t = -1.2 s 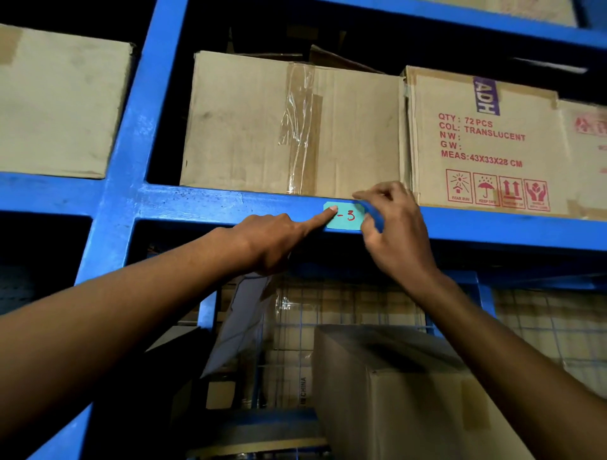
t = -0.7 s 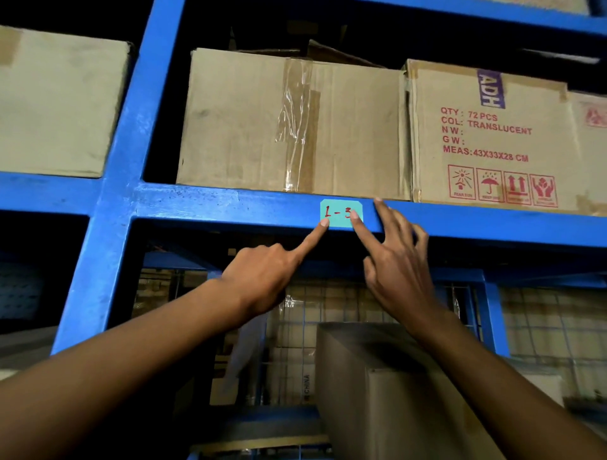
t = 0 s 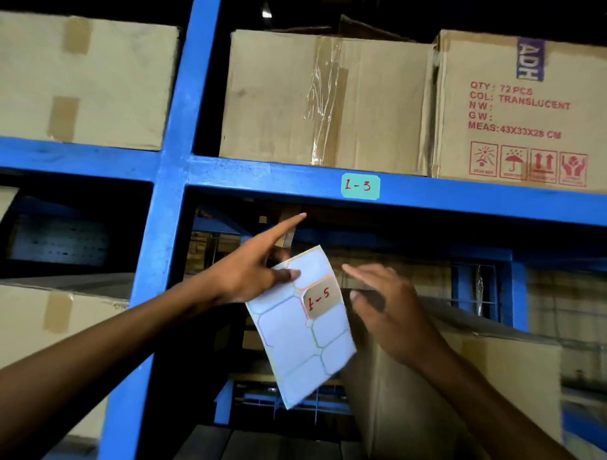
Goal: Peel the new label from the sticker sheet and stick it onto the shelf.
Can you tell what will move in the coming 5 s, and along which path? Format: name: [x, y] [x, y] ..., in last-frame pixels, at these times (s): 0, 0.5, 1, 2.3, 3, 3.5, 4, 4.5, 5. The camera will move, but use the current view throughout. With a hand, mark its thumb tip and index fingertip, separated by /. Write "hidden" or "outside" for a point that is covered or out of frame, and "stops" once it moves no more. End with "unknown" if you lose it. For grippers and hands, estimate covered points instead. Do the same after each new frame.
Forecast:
white sticker sheet: [302, 325] [256, 374] outside outside outside outside outside outside outside
beige label marked 1-5: [321, 298] [291, 318] [241, 395] outside outside outside outside stops
left hand: [301, 272]/[309, 211] [260, 280]/[275, 209] [224, 327]/[256, 250] outside outside outside outside stops
right hand: [354, 295]/[341, 264] [317, 325]/[301, 294] [263, 389]/[246, 363] outside outside outside outside outside outside

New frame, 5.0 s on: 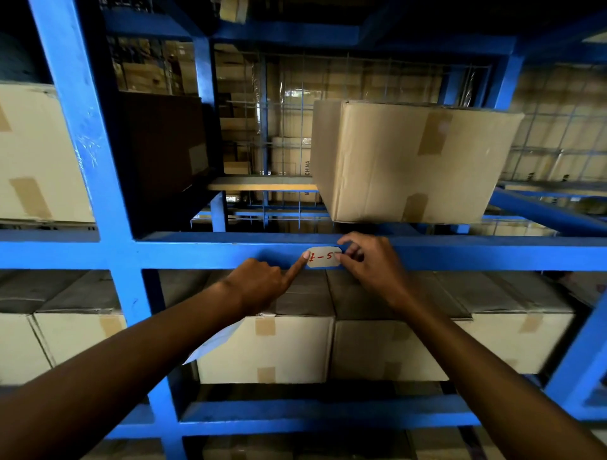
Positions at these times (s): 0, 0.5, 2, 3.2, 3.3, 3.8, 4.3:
white sticker sheet: [214, 340] [215, 338] [211, 337] hidden hidden [237, 328] [184, 443]
left hand: [278, 278]/[318, 246] [279, 278]/[317, 245] [276, 274]/[316, 245] [275, 279]/[318, 256] [277, 279]/[318, 256] [263, 284]/[288, 244] [201, 371]/[241, 300]
right hand: [338, 255]/[338, 241] [336, 254]/[339, 251] [336, 251]/[339, 242] [327, 269]/[337, 235] [327, 267]/[336, 236] [333, 257]/[337, 238] [247, 446]/[226, 421]

